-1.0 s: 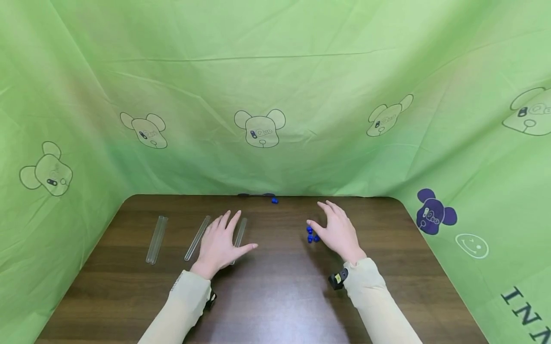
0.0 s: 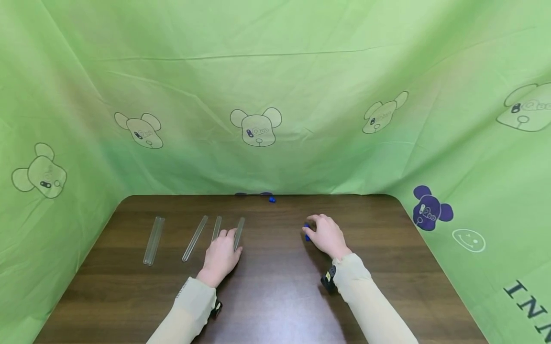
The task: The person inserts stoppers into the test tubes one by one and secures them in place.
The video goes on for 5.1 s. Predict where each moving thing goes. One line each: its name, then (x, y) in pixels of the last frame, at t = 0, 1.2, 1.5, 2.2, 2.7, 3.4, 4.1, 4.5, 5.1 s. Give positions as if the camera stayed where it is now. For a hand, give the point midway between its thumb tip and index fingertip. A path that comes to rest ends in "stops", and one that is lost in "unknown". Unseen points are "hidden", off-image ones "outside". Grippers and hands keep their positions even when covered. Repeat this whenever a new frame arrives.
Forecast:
clear test tube: (237, 240) (237, 238) (239, 234) (242, 234) (243, 235) (249, 235) (255, 236) (259, 239) (263, 238)
blue stopper: (307, 226) (306, 226) (307, 226) (308, 223) (307, 220) (305, 217) (302, 213) (301, 210) (295, 209)
left hand: (253, 239) (251, 238) (252, 235) (254, 236) (255, 237) (261, 236) (268, 237) (273, 238) (277, 239)
right hand: (320, 223) (320, 227) (320, 225) (322, 223) (320, 220) (318, 216) (314, 212) (313, 209) (307, 208)

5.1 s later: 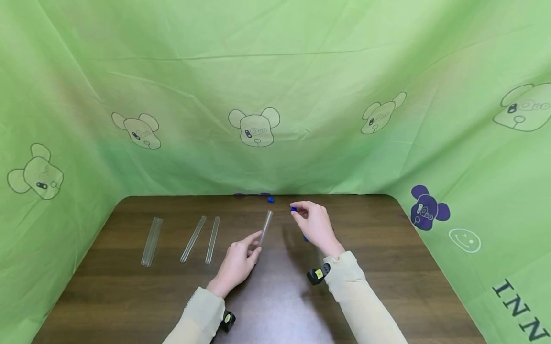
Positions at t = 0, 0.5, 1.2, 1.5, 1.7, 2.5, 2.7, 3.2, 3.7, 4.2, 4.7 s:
clear test tube: (262, 239) (264, 239) (269, 242) (271, 243) (272, 242) (273, 243) (273, 243) (272, 243) (274, 242) (274, 244) (273, 248)
blue stopper: (294, 209) (291, 207) (287, 206) (286, 206) (285, 207) (281, 210) (280, 211) (278, 211) (279, 211) (277, 212) (275, 215)
left hand: (276, 239) (278, 240) (283, 243) (285, 244) (286, 244) (287, 244) (287, 245) (287, 243) (289, 245) (289, 248) (290, 250)
right hand: (305, 208) (303, 206) (299, 203) (299, 203) (298, 204) (295, 207) (295, 208) (290, 211) (291, 213) (288, 216) (287, 221)

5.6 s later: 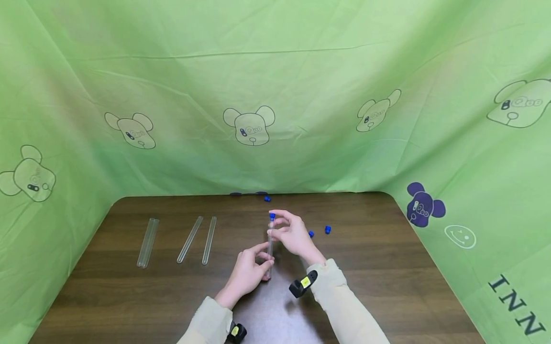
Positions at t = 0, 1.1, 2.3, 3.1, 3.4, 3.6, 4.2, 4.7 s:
clear test tube: (270, 247) (271, 249) (270, 248) (269, 248) (266, 248) (263, 247) (262, 246) (256, 244)
blue stopper: (272, 216) (273, 216) (272, 216) (270, 216) (267, 216) (265, 216) (264, 215) (257, 213)
left hand: (286, 251) (287, 251) (286, 250) (284, 250) (281, 249) (280, 248) (278, 248) (273, 246)
right hand: (283, 222) (284, 221) (284, 221) (287, 219) (288, 219) (291, 219) (302, 218) (312, 215)

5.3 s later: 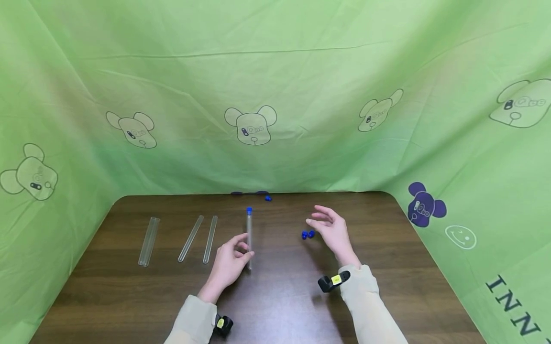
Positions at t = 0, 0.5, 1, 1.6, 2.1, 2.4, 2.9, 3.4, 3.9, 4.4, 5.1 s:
clear test tube: (250, 242) (243, 242) (236, 242) (231, 242) stops
blue stopper: (250, 211) (244, 213) (237, 214) (231, 216) (229, 217) (229, 217) (230, 218) (231, 217) (233, 216) (229, 216) (229, 216)
left hand: (265, 243) (258, 242) (251, 243) (245, 242) (243, 242) (243, 241) (243, 242) (243, 242) (243, 241) (241, 240) (228, 236)
right hand: (325, 213) (335, 214) (343, 214) (347, 220) (347, 221) (345, 221) (343, 221) (344, 223) (343, 225) stops

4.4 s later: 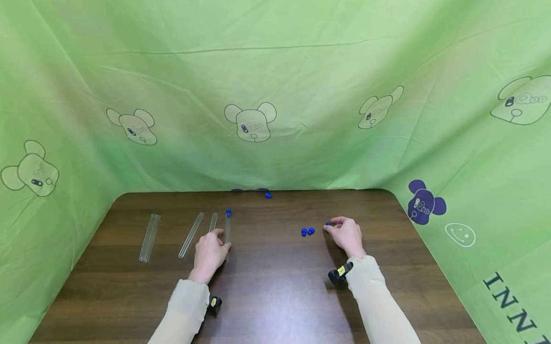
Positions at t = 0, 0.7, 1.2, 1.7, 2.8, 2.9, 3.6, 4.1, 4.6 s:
left hand: (241, 237) (228, 233) (221, 235) (219, 237) (222, 238) (223, 237) (227, 232) (231, 229) (234, 228)

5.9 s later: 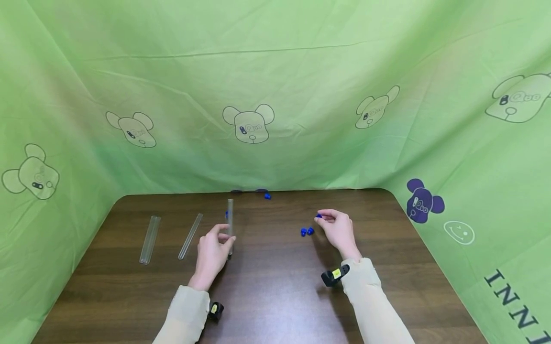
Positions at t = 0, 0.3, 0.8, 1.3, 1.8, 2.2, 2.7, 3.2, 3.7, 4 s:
clear test tube: (230, 227) (235, 229) (241, 231) (246, 232) (250, 234) (255, 236) (262, 239) (266, 241) stops
blue stopper: (319, 216) (317, 215) (313, 213) (310, 211) (305, 210) (299, 210) (294, 212) (290, 212) (286, 211) (283, 211)
left hand: (247, 232) (251, 232) (258, 235) (262, 236) (266, 239) (272, 240) (277, 244) (281, 246) stops
right hand: (332, 215) (329, 214) (326, 212) (322, 210) (317, 209) (312, 209) (307, 210) (303, 210) (300, 207) (298, 206)

